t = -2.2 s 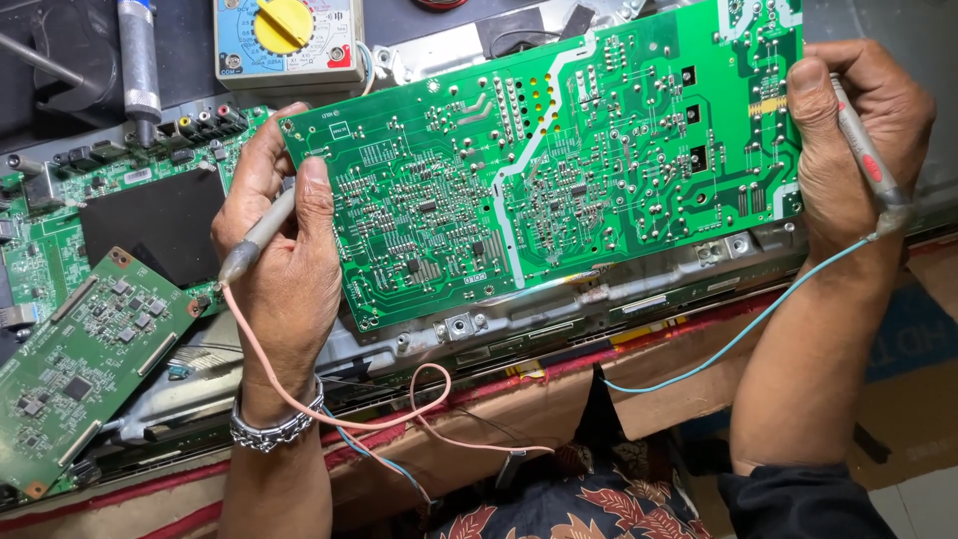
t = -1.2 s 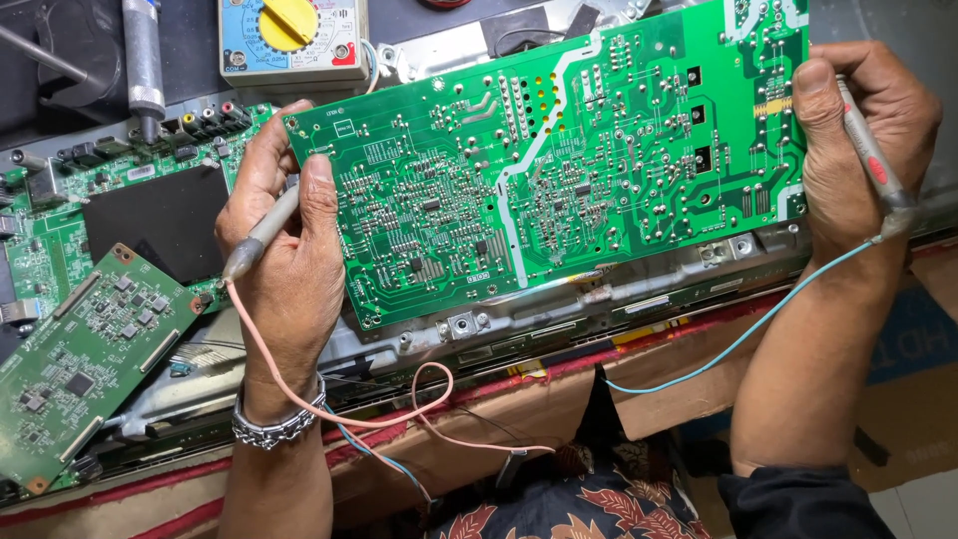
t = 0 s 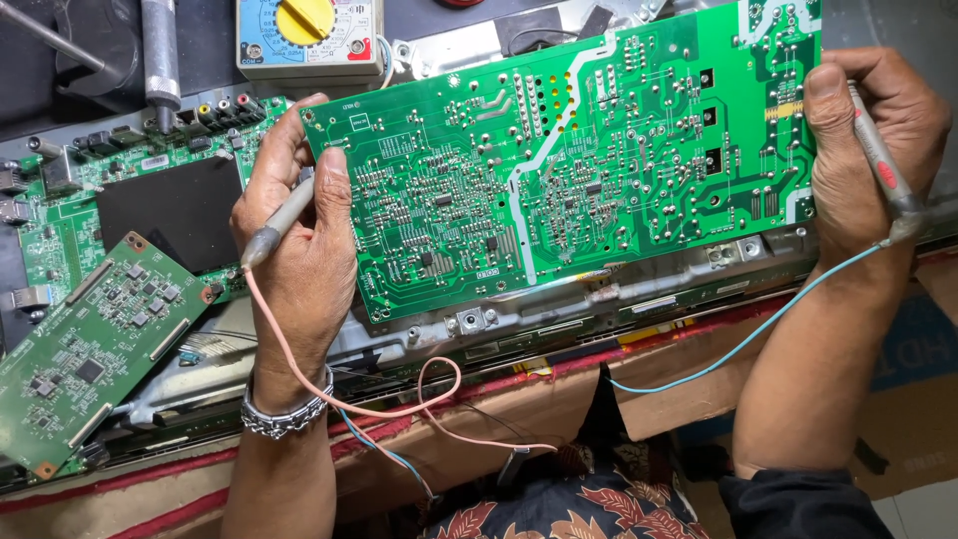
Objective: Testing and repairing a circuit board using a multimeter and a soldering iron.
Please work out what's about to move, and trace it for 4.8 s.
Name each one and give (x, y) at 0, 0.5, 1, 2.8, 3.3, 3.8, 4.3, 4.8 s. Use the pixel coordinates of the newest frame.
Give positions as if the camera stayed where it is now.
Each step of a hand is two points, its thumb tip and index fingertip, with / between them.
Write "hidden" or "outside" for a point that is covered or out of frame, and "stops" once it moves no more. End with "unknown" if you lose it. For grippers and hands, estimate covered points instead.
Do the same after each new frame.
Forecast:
gray test probe with pink wire: (283, 219) (282, 219) (284, 216) (301, 202) (297, 205) (294, 201) (292, 202) (284, 204)
left hand: (332, 148)/(323, 101) (332, 150)/(321, 101) (330, 153)/(320, 106) (323, 152)/(305, 99) (322, 155)/(308, 96) (321, 158)/(316, 99) (317, 156)/(323, 130) (319, 153)/(329, 154)

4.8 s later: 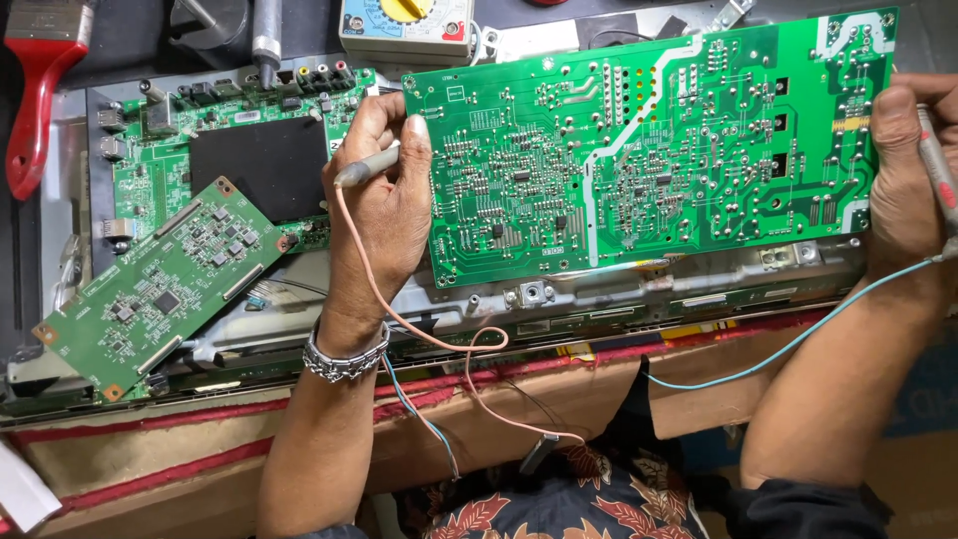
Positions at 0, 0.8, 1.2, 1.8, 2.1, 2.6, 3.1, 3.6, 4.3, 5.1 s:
gray test probe with pink wire: (376, 163) (381, 175) (382, 176) (384, 177) (386, 177) (386, 177) (381, 180) stops
left hand: (418, 118)/(421, 122) (422, 117)/(420, 126) (423, 117)/(421, 125) (424, 117)/(421, 125) (425, 118)/(422, 124) (427, 118)/(421, 123) (427, 118)/(420, 129) (428, 119)/(414, 143) stops
right hand: (894, 91)/(890, 86) (889, 89)/(881, 90) (888, 91)/(885, 90) (892, 91)/(886, 89) (890, 91)/(887, 89) (890, 90)/(889, 87) (883, 89)/(880, 95) stops

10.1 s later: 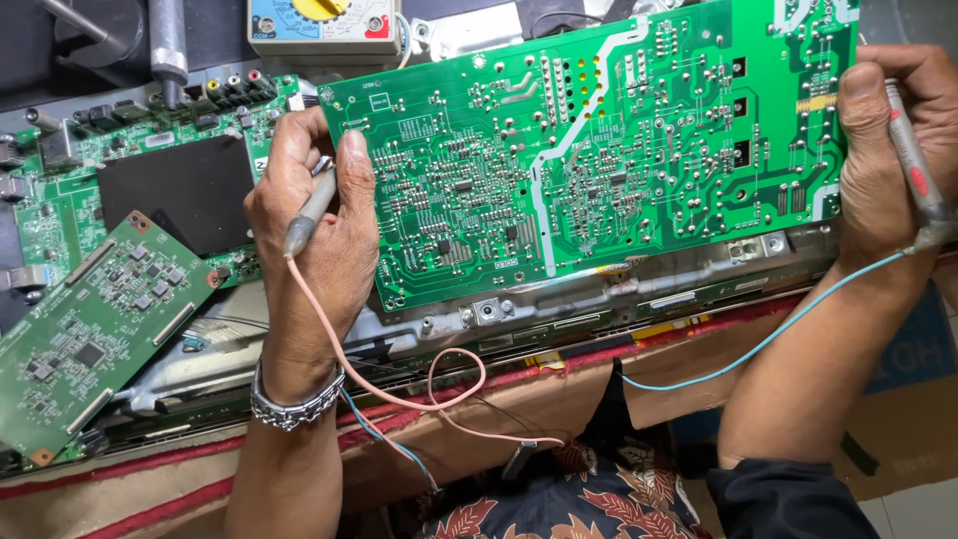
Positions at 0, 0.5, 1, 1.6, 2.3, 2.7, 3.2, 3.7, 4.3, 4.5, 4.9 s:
large green circuit board with white stripe: (588, 153) (594, 152) (596, 149) (594, 150) (603, 144) (605, 140) (599, 141) (601, 147) (597, 141) (597, 141) (590, 135)
gray test probe with pink wire: (314, 207) (321, 201) (331, 190) (328, 194) (324, 196) (321, 201) (318, 205) (323, 203) stops
left hand: (353, 134)/(343, 148) (347, 138)/(344, 148) (348, 141)/(343, 160) (341, 148)/(335, 165) (352, 134)/(347, 142) (355, 124)/(350, 127) (359, 127)/(344, 129) (366, 124)/(347, 131) (361, 126)/(345, 138) (363, 125)/(345, 135) (362, 119)/(324, 64)
right hand: (862, 68)/(858, 61) (867, 63)/(862, 56) (856, 56)/(854, 62) (858, 49)/(857, 61) (874, 58)/(865, 50) (874, 68)/(872, 62) (857, 64)/(849, 73) (864, 64)/(849, 65) (858, 64)/(850, 68) (861, 64)/(850, 67) (873, 60)/(860, 45)

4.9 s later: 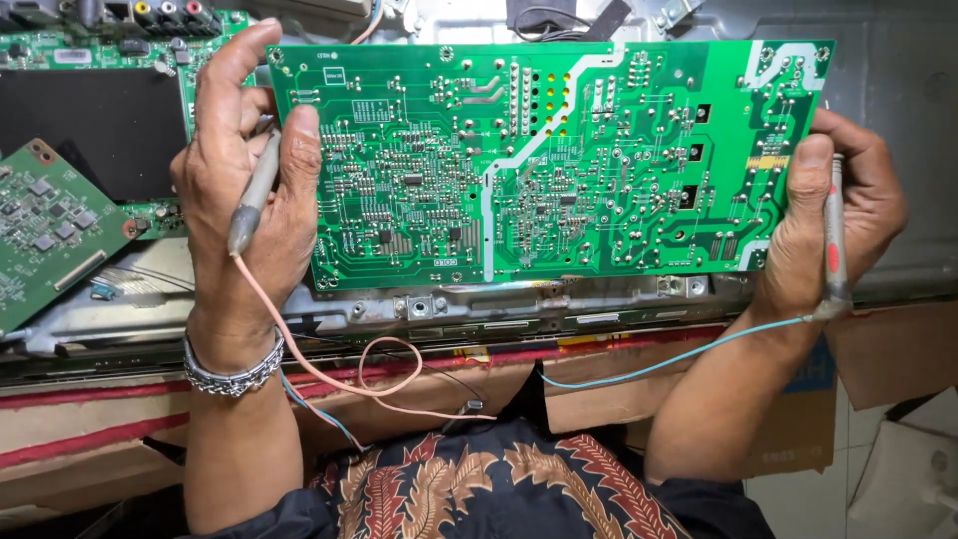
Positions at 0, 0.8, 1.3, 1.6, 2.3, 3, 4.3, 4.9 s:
large green circuit board with white stripe: (543, 162) (547, 173) stops
gray and red test probe with blue wire: (835, 229) (731, 325) (683, 277) (679, 278) (670, 281) (630, 297) (632, 280) (640, 275)
left hand: (305, 108)/(269, 36) (310, 121)/(279, 51) (312, 124)/(285, 58) (313, 119)/(290, 81) (315, 122)/(283, 52) (314, 125)/(278, 53) (314, 122)/(276, 46) (312, 125)/(272, 45)
right hand: (814, 141)/(809, 121) (686, 242)/(719, 231) (621, 220)/(611, 201) (622, 219)/(605, 211) (607, 219)/(593, 211) (572, 237)/(574, 219) (595, 223)/(601, 199) (608, 215)/(622, 188)

